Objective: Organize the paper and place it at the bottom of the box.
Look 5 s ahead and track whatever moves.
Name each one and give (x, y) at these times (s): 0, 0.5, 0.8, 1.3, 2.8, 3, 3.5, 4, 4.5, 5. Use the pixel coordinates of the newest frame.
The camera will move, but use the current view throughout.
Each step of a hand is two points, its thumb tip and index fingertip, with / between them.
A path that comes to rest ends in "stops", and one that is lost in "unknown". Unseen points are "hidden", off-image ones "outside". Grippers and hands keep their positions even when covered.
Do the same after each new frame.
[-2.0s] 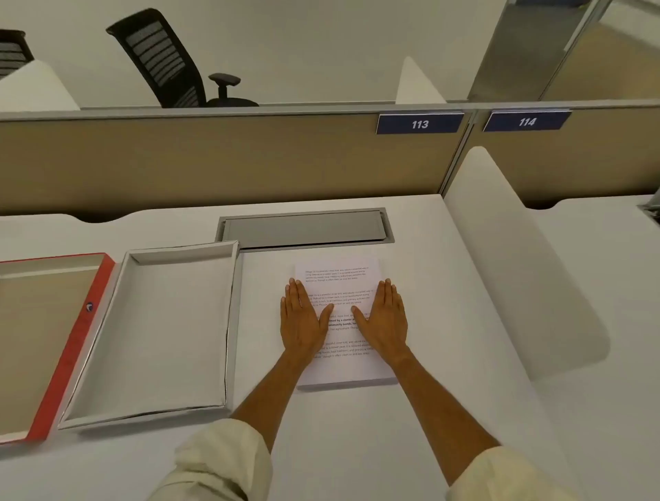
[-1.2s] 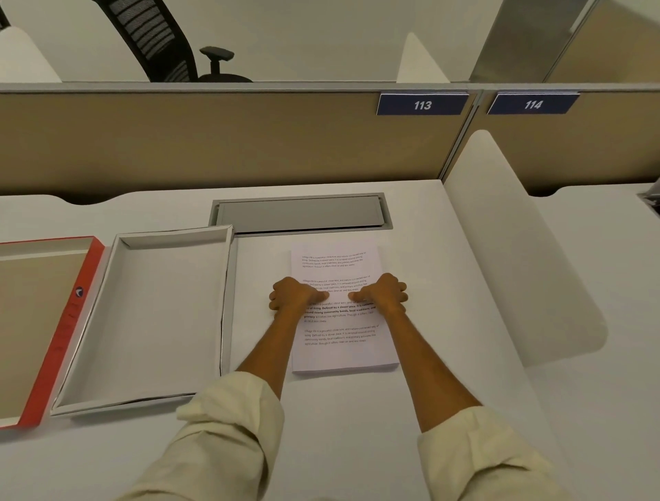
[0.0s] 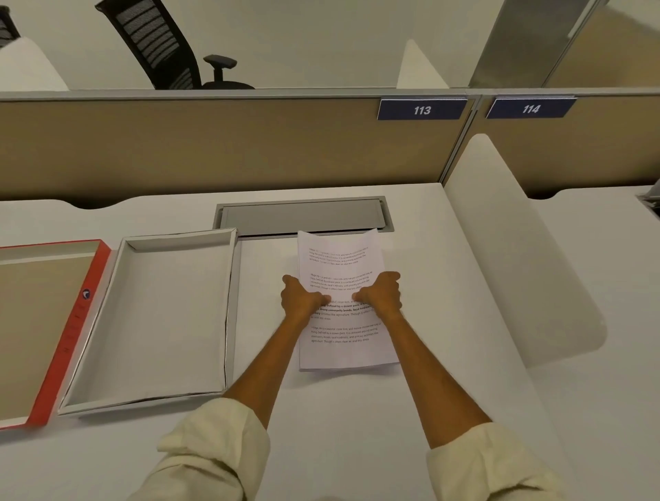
stack of printed paper: (343, 300) (347, 268) (355, 276) (350, 282) (320, 291) (299, 294) (232, 304) (161, 311) (153, 304) (156, 305)
left hand: (331, 297)/(302, 285) (328, 275)/(301, 261) (333, 283)/(309, 267) (329, 288)/(298, 268) (303, 280)/(275, 269) (282, 285)/(256, 273) (213, 296)/(193, 286) (146, 302)/(132, 291) (134, 298)/(126, 287) (136, 299)/(130, 290)
right hand: (351, 298)/(381, 282) (359, 270)/(395, 256) (363, 280)/(402, 267) (357, 286)/(400, 265) (331, 279)/(367, 270) (312, 282)/(349, 272) (244, 291)/(284, 279) (176, 297)/(219, 281) (167, 294)/(206, 279) (180, 299)/(203, 284)

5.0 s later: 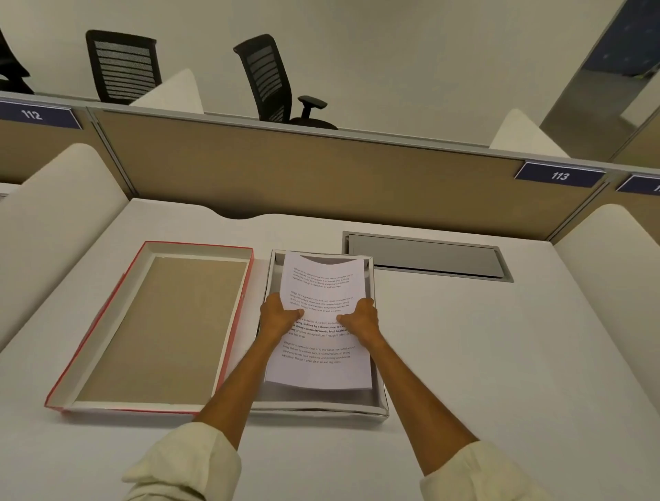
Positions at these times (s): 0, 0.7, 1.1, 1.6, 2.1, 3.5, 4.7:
left hand: (304, 310)/(293, 300) (303, 312)/(291, 304) (302, 315)/(288, 305) (305, 317)/(289, 308) (305, 316)/(281, 310) (318, 329)/(310, 332) (331, 376)/(323, 365)
right hand: (338, 317)/(353, 306) (345, 317)/(348, 312) (347, 319)/(349, 315) (350, 320)/(352, 319) (347, 320)/(354, 317) (342, 292)/(355, 280) (334, 266)/(323, 269)

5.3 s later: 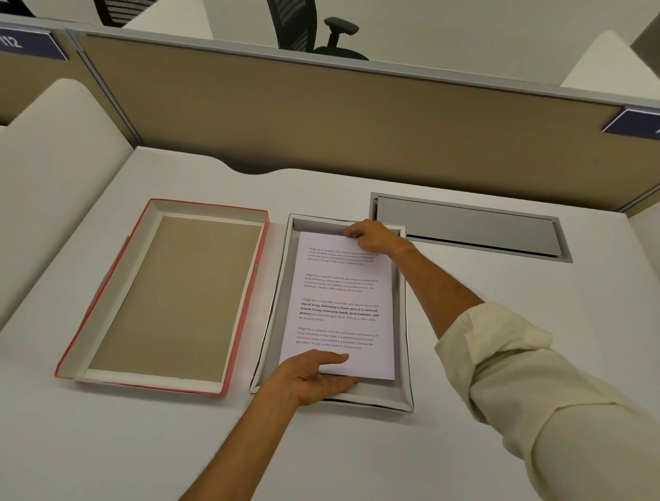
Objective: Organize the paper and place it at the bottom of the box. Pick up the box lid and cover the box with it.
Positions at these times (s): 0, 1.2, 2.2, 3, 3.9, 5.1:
red-edged box lid: (179, 293) (179, 293) (176, 296) (166, 285) (216, 282) (338, 304)
left hand: (351, 368)/(343, 353) (207, 275)/(197, 249) (98, 321)/(94, 307) (66, 305)/(77, 278) (159, 235)/(161, 222) (270, 293)/(267, 276)
right hand: (360, 238)/(348, 240) (290, 254)/(298, 226) (225, 337)/(236, 307) (157, 249)/(177, 268) (215, 228)/(222, 220) (413, 285)/(415, 273)

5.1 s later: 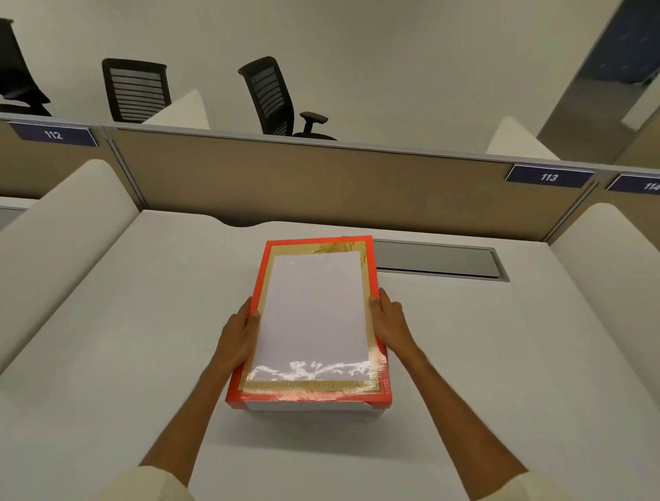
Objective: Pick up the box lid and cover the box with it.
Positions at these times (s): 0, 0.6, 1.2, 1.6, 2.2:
left hand: (257, 309)/(255, 299) (265, 315)/(256, 303) (275, 311)/(257, 293) (301, 319)/(285, 293) (302, 321)/(285, 297)
right hand: (372, 294)/(376, 288) (373, 307)/(377, 300) (362, 309)/(382, 292) (335, 324)/(360, 297) (333, 328)/(359, 300)

